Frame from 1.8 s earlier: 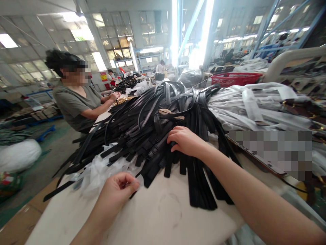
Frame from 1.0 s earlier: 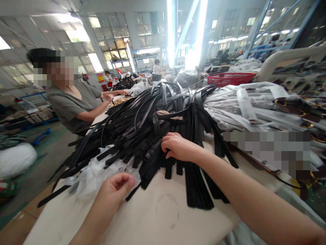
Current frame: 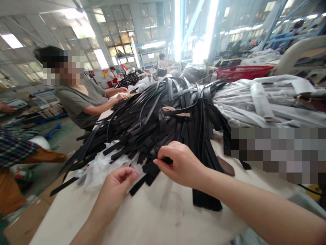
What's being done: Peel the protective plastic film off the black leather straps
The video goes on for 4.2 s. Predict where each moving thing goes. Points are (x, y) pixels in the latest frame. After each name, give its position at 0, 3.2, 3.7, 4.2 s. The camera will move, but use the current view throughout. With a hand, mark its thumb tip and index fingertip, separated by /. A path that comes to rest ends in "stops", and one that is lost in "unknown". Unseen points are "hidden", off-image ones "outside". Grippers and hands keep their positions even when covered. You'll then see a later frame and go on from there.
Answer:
right hand: (157, 161)/(162, 164) (92, 228)/(87, 210) unknown

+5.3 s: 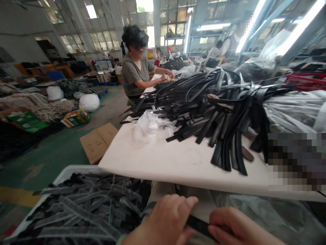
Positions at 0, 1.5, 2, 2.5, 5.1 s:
black leather strap: (198, 225) (209, 214) (227, 218) (204, 226) hidden
right hand: (205, 230)/(216, 241) (227, 231)/(239, 239) (242, 235)/(241, 238) (204, 231)/(210, 235) (161, 144)/(155, 134)

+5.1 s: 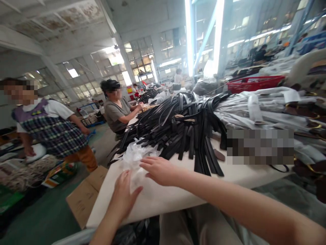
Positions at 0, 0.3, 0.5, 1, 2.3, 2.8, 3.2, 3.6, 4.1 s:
translucent plastic film sleeve: (133, 178) (132, 181) (131, 182) (129, 188) (162, 148) (162, 153) (169, 153) (166, 156) (167, 159)
black leather strap: hidden hidden hidden hidden hidden hidden hidden (175, 131) (167, 146)
right hand: (145, 177)/(138, 168) (134, 163)/(134, 158) (137, 159)/(139, 153) (146, 160)/(141, 164) (162, 147)/(164, 156) (161, 155)/(164, 160) (178, 138)/(178, 138) (176, 129)/(175, 131) (171, 146)/(172, 148)

